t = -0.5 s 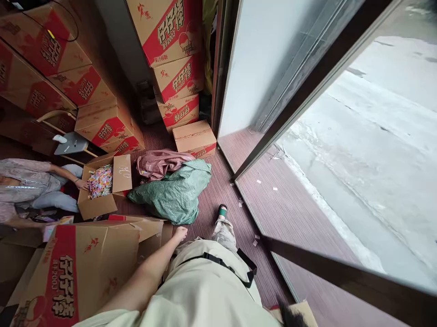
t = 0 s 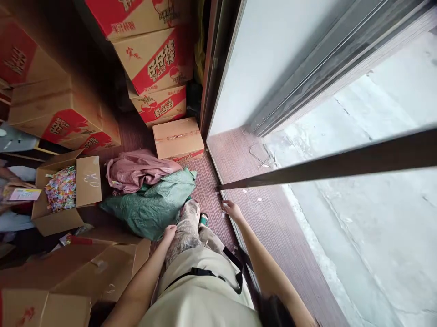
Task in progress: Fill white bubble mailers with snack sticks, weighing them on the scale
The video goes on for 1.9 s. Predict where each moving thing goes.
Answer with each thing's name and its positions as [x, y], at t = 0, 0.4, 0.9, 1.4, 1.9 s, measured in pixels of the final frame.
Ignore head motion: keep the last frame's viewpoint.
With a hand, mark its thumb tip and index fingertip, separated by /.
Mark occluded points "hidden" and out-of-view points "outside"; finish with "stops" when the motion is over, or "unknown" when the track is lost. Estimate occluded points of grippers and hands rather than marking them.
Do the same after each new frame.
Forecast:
left hand: [179, 224]/[178, 225] [169, 178]/[170, 180] [160, 151]/[156, 150] [160, 142]/[160, 143] [180, 152]/[181, 152]

